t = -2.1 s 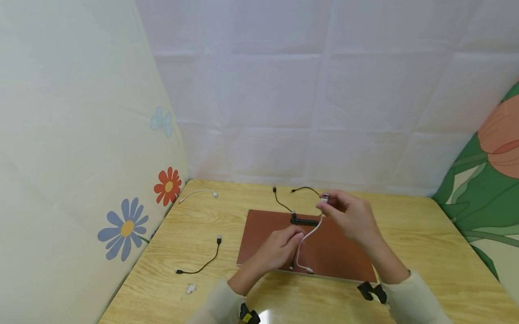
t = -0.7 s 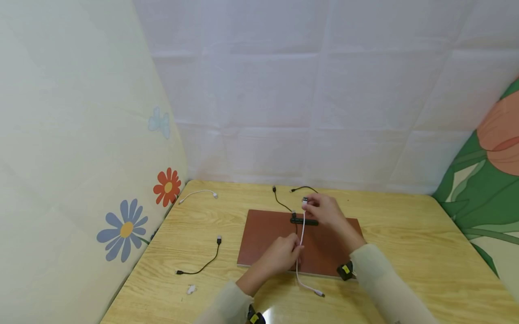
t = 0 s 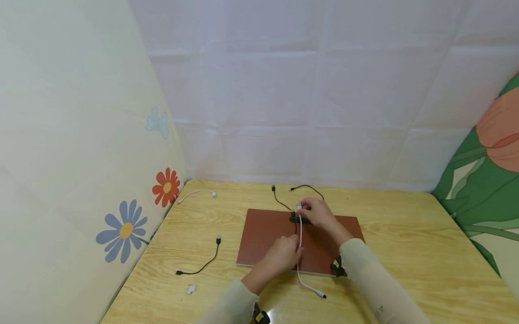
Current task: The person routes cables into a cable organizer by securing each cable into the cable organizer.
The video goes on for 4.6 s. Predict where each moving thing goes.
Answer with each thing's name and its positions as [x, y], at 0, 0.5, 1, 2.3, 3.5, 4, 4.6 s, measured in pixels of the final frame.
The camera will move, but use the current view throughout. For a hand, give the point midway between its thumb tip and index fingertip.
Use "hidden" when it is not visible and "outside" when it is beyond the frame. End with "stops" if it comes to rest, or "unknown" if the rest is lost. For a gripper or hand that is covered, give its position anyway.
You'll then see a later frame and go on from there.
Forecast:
long white USB cable: [300, 250] [300, 252] [299, 252] [300, 255] [298, 256] [296, 261] [296, 261]
left hand: [303, 253] [303, 254] [301, 253] [302, 257] [300, 262] [292, 261] [269, 251]
right hand: [301, 210] [300, 213] [300, 214] [302, 213] [302, 212] [308, 214] [323, 226]

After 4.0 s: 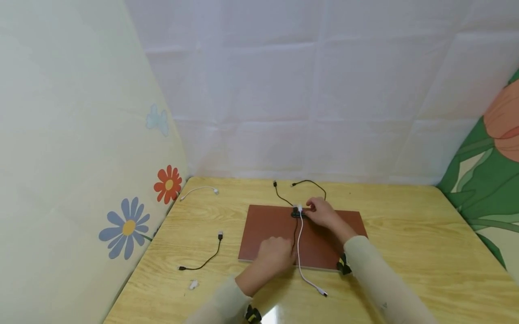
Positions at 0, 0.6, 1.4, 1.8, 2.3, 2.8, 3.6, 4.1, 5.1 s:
black USB cable: [208, 260] [208, 260] [208, 260] [208, 260] [208, 260] [208, 260] [212, 267] [212, 266] [236, 242]
left hand: [293, 257] [270, 247] [237, 246] [229, 247] [220, 250] [215, 258] [213, 261] [213, 258] [235, 235]
right hand: [310, 210] [325, 221] [330, 227] unknown

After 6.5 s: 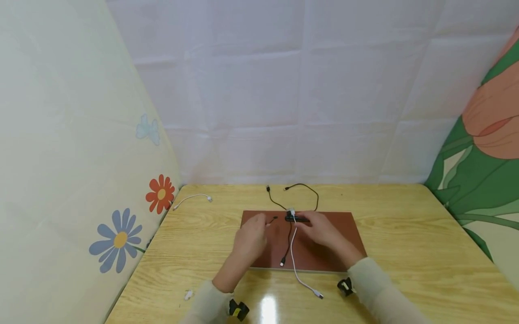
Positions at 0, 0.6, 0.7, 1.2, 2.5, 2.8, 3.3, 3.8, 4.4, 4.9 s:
black USB cable: [266, 225] [279, 225] [280, 225] [289, 227] [299, 234] stops
left hand: [269, 229] [282, 231] [283, 232] [289, 233] [297, 253] [300, 254] [300, 256] [303, 260] stops

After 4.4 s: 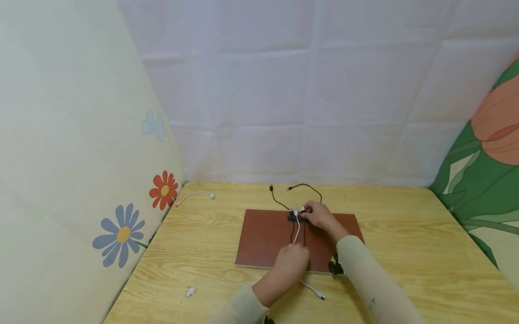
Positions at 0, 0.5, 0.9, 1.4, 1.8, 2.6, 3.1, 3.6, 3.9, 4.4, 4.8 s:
left hand: [306, 261] [305, 261] [308, 263] [310, 266] [309, 264] [299, 266] [273, 242] [244, 227] [232, 217] [218, 201] [212, 193]
right hand: [305, 214] [303, 214] [305, 214] [305, 213] [304, 213] [308, 213] [318, 224] [320, 227] unknown

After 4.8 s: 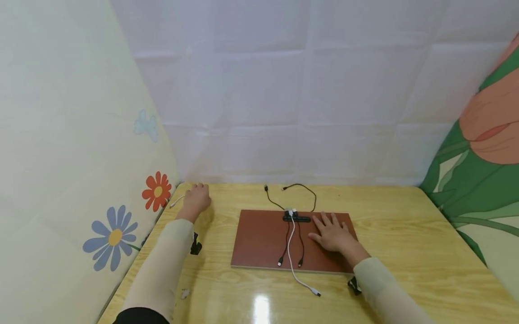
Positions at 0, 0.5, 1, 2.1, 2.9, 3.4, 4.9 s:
short white USB cable: [183, 196] [183, 196] [187, 195] [189, 196] [200, 206] [214, 200] [240, 218]
left hand: [207, 193] [205, 194] [200, 200] [205, 202] [218, 207] [225, 201] [251, 204]

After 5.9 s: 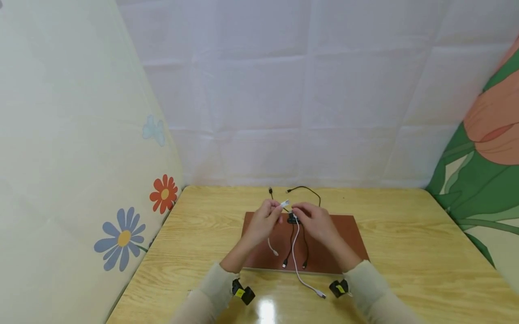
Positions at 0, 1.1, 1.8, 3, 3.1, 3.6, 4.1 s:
short white USB cable: [271, 224] [289, 229] [306, 232] [309, 236] stops
left hand: [284, 209] [297, 217] [310, 242] [316, 260] stops
right hand: [294, 209] [300, 204] [308, 205] [308, 215] stops

